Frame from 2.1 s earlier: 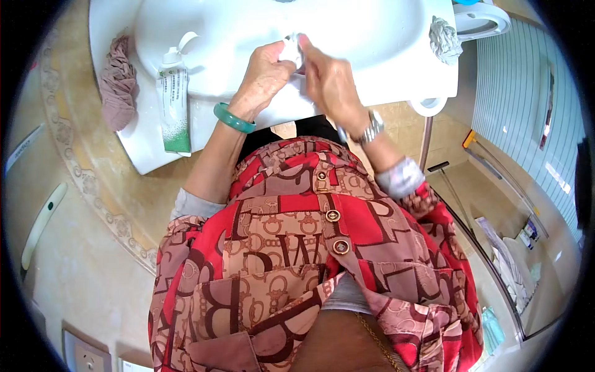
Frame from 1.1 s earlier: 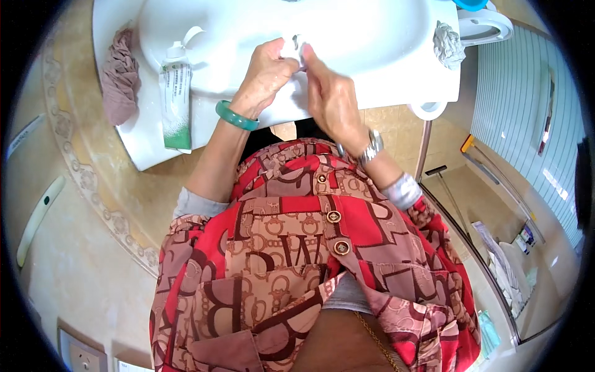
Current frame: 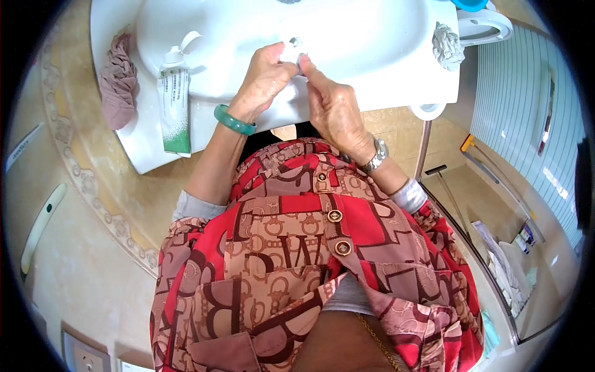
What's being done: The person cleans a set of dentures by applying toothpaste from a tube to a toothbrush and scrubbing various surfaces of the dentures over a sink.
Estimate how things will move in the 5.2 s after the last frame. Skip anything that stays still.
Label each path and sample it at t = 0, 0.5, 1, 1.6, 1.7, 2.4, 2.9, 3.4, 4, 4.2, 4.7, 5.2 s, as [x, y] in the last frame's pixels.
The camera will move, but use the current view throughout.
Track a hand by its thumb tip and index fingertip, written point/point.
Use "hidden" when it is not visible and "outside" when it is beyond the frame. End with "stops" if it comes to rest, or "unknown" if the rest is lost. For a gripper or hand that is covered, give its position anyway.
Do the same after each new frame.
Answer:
gray toothbrush: [323, 107] [324, 100] [328, 85] [331, 108] [328, 106] [322, 93] [322, 107] [325, 100] [325, 103] [336, 104] [330, 114] [325, 97]
right hand: [310, 86]/[307, 56] [310, 75]/[306, 48] [315, 61]/[307, 38] [323, 85]/[308, 53] [316, 81]/[308, 51] [313, 69]/[312, 42] [312, 82]/[308, 56] [315, 74]/[312, 49] [316, 83]/[311, 59] [332, 82]/[330, 56] [319, 90]/[314, 57] [319, 74]/[313, 43]

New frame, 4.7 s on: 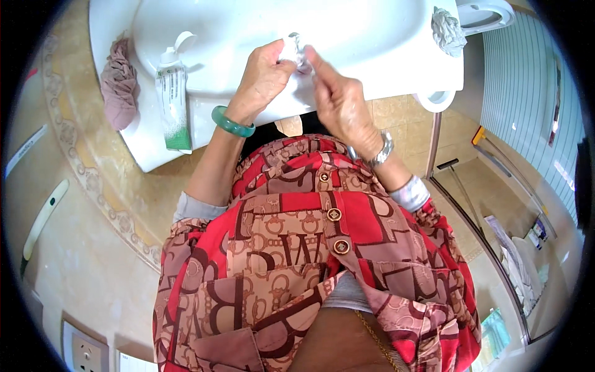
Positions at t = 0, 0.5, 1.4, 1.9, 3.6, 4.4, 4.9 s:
gray toothbrush: [328, 104] [323, 86] [326, 86] [337, 84] [318, 108] [316, 100] [316, 115]
left hand: [293, 62]/[302, 59] [294, 59]/[303, 51] [295, 63]/[304, 55] [299, 62]/[310, 50] [291, 66]/[301, 64] [289, 69]/[297, 70] [289, 72]/[299, 70]
right hand: [317, 80]/[308, 47] [315, 64]/[307, 34] [321, 64]/[312, 38] [331, 58]/[315, 39] [309, 81]/[303, 51] [308, 73]/[299, 44] [310, 91]/[301, 62]

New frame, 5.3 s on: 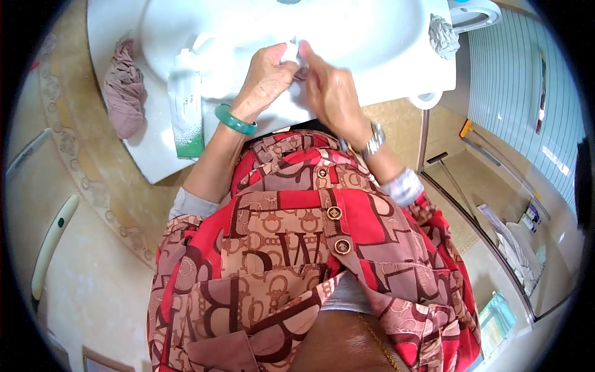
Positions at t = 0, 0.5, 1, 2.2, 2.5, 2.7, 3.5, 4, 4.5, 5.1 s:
left hand: [295, 64]/[302, 65] [297, 66]/[305, 65] [292, 65]/[300, 63] [297, 67]/[305, 58] [293, 68]/[303, 57] [291, 70]/[303, 57] [295, 70]/[304, 57] [294, 68]/[303, 54] [294, 69]/[299, 53] [299, 67]/[307, 57]
right hand: [308, 71]/[307, 46] [316, 83]/[307, 55] [312, 79]/[309, 54] [311, 82]/[307, 49] [310, 79]/[303, 50] [313, 64]/[303, 40] [315, 79]/[304, 52] [311, 80]/[305, 54] [310, 74]/[302, 51] [316, 85]/[307, 53]

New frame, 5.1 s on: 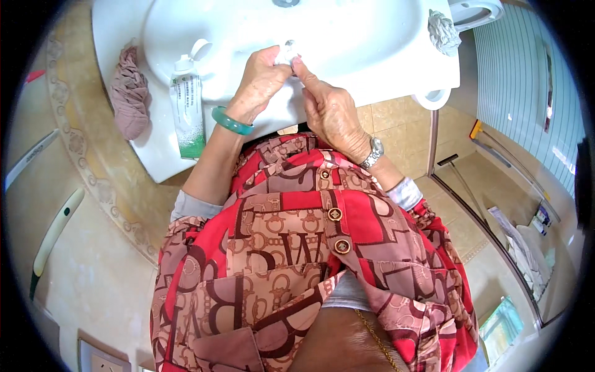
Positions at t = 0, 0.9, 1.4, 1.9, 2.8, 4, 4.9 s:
foamy dentures: [286, 53] [288, 53] [294, 55] [291, 56] [292, 56] [299, 59] [293, 57]
gray toothbrush: [319, 106] [320, 106] [328, 83] [321, 96] [321, 104] [326, 98] [318, 95]
left hand: [295, 67]/[302, 57] [292, 67]/[301, 57] [296, 66]/[307, 52] [298, 72]/[306, 68] [294, 71]/[300, 70] [296, 70]/[307, 64] [294, 70]/[304, 64]
right hand: [311, 84]/[300, 52] [309, 83]/[301, 56] [319, 62]/[309, 40] [310, 80]/[307, 48] [309, 84]/[306, 53] [321, 77]/[312, 55] [315, 76]/[306, 45]

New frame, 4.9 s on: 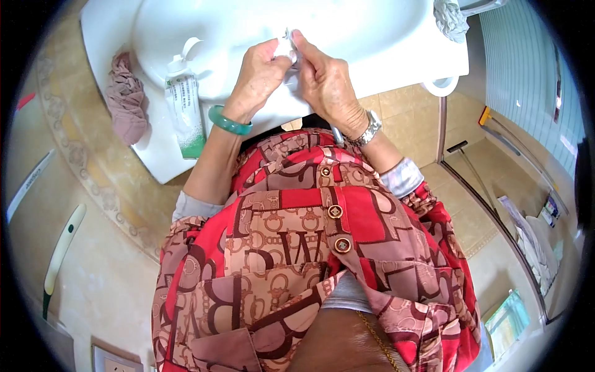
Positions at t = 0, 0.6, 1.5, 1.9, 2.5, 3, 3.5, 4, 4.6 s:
gray toothbrush: [313, 87] [322, 82] [315, 83] [320, 93] [320, 94] [327, 95] [317, 88] [317, 85] [313, 83]
right hand: [309, 67]/[297, 36] [310, 60]/[302, 35] [309, 68]/[299, 38] [311, 72]/[300, 45] [311, 72]/[301, 48] [315, 75]/[309, 48] [307, 62]/[295, 37] stops

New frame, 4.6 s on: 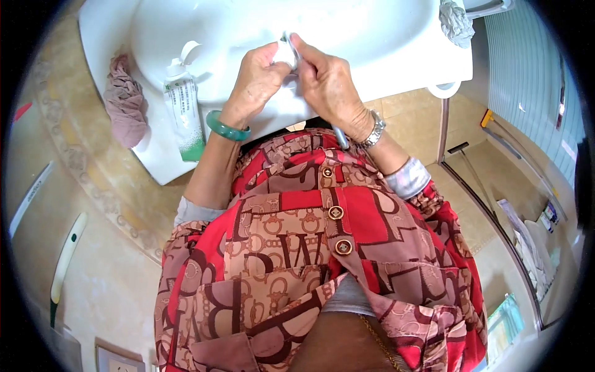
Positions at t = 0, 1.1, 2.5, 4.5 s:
foamy dentures: [284, 54] [310, 46] [268, 4] [275, 49]
gray toothbrush: [315, 91] [349, 46] [335, 8] [324, 67]
left hand: [286, 70]/[297, 62] [309, 55]/[329, 43] [264, 12]/outside [266, 47]/[261, 57]
right hand: [307, 70]/[298, 44] [327, 22]/[307, 14] outside [314, 62]/[290, 57]

